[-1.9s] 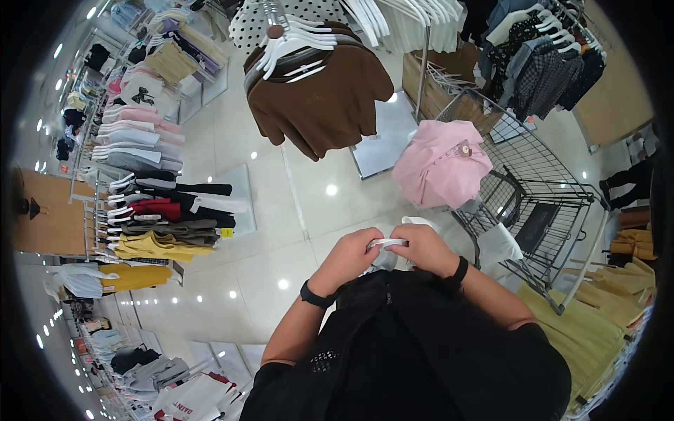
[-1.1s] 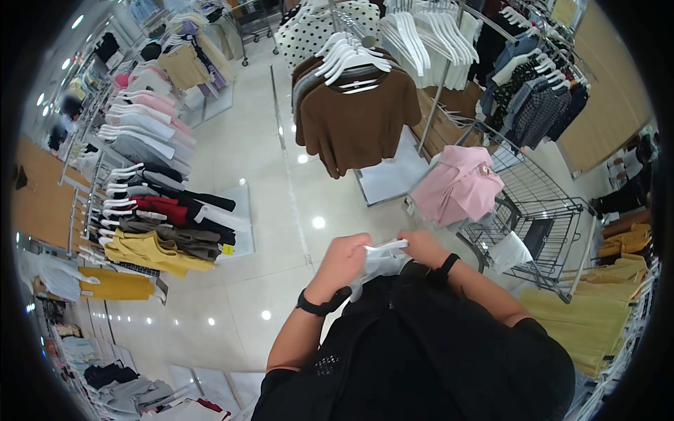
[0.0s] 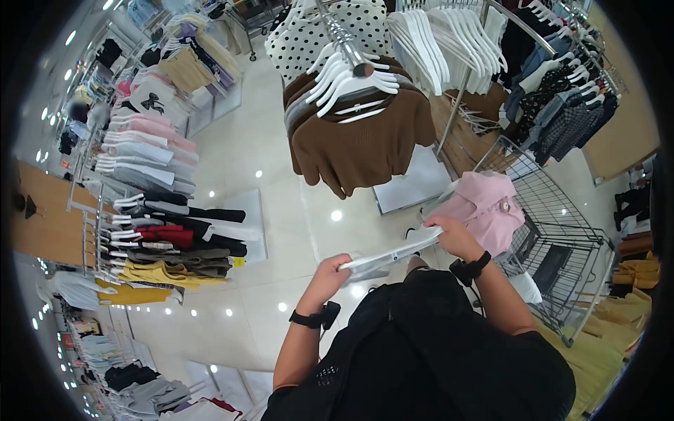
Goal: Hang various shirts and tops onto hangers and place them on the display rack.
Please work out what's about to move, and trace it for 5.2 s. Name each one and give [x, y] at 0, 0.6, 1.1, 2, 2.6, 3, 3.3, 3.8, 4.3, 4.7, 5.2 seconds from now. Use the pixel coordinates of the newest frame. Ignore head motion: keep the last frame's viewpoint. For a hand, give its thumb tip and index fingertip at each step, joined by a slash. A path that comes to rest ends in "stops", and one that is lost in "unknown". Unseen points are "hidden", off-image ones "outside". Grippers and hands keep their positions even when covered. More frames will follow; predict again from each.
white short-sleeve top: [384, 261] [401, 206] [377, 212] [365, 179] [338, 212] [311, 215] [323, 210] [370, 192] [373, 169] [368, 156] [374, 149]
white plastic hanger: hidden [451, 33] [448, 30] [511, 76] [454, 120] [330, 177] [328, 185] [359, 137] [367, 108] [361, 104] [359, 98]
left hand: [345, 266]/[348, 265] [388, 193]/[396, 200] [380, 179]/[387, 184] [357, 148]/[366, 149] [310, 168]/[317, 176] [239, 175]/[246, 182] [276, 175]/[275, 175] [335, 158]/[328, 157] [345, 129]/[338, 132] [345, 124]/[330, 124] [321, 125]/[308, 118]
right hand: [440, 232]/[428, 223] [480, 55]/[480, 51] [463, 56]/[463, 51] [524, 127]/[530, 121] [472, 97]/[451, 114] [373, 148]/[365, 169] [324, 180]/[335, 179] [351, 120]/[361, 130] [376, 106]/[384, 109] [372, 99]/[380, 102] [442, 62]/[444, 57]

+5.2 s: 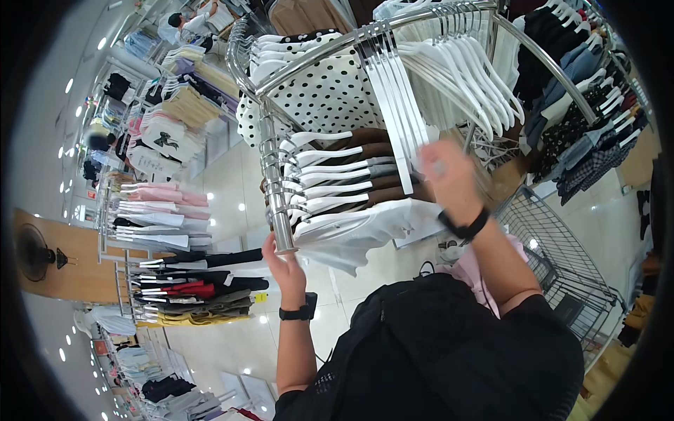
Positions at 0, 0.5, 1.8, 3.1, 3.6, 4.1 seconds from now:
white short-sleeve top: [499, 374] [499, 374] [499, 374] [544, 364] [542, 381] [513, 373]
white plastic hanger: [453, 79] [447, 78] [506, 374] [573, 338] [560, 350] [534, 329]
left hand: [288, 243]/[277, 232] [349, 324]/[348, 325] [374, 329]/[375, 330] [536, 351]/[533, 353] [530, 413]/[521, 413] [493, 407]/[487, 409]
right hand: [421, 160]/[424, 151] [460, 115]/[467, 110] [494, 395]/[492, 399] [551, 354]/[546, 354] [540, 359]/[540, 350] [521, 338]/[518, 331]

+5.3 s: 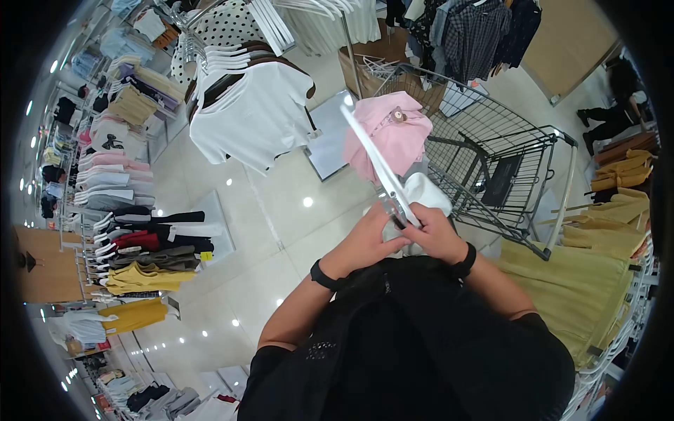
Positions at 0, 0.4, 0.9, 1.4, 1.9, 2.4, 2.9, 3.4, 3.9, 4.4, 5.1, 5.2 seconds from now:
white short-sleeve top: [423, 198] [362, 235] [300, 263] [244, 294] [227, 291] [233, 279] [253, 167] [239, 88] [214, 62] [214, 62] [244, 78] [247, 81]
white plastic hanger: [384, 174] [364, 197] [363, 216] [337, 183] [298, 243] [267, 245] [264, 151] [222, 93] [231, 79] stops
left hand: [407, 229]/[406, 203] [356, 263]/[357, 255] [298, 276]/[279, 270] [279, 287]/[242, 278] [212, 293]/[185, 292] [268, 262]/[255, 257] [246, 170]/[241, 165] [205, 107]/[200, 99] [176, 103]/[176, 95] [204, 59]/[200, 63] [210, 58]/[198, 64] [210, 57]/[198, 64]
right hand: [399, 225]/[400, 220] [384, 240]/[388, 231] [378, 246]/[381, 240] [384, 177]/[350, 211] [322, 212]/[326, 228] [272, 243]/[280, 236] [300, 153]/[302, 139] [301, 102]/[298, 84] [335, 111]/[332, 101] [303, 83]/[305, 80] [284, 86]/[287, 88] [283, 89]/[287, 90]

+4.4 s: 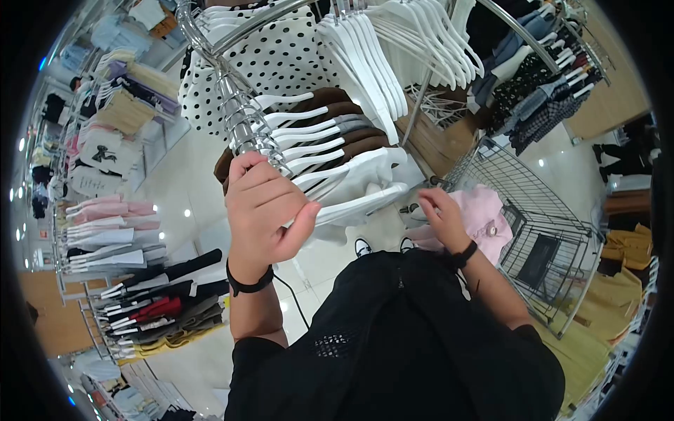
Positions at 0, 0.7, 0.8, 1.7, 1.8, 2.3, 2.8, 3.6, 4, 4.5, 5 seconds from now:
white short-sleeve top: [342, 218] [359, 206] [360, 209] [257, 238] [263, 240] [350, 209] stops
left hand: [310, 201]/[301, 208] [323, 198]/[296, 212] [323, 198]/[297, 212] [318, 191]/[296, 208] [317, 188]/[296, 208] [301, 171]/[298, 197] [275, 172]/[286, 189] [245, 174]/[262, 182] [254, 168]/[268, 178] [251, 166]/[265, 178] [243, 172]/[260, 179]
right hand: [422, 201]/[422, 193] [392, 195]/[394, 196] [390, 198]/[394, 200] [394, 206]/[391, 190] [397, 206]/[395, 196] [460, 230]/[464, 207] [472, 252]/[487, 223] stops

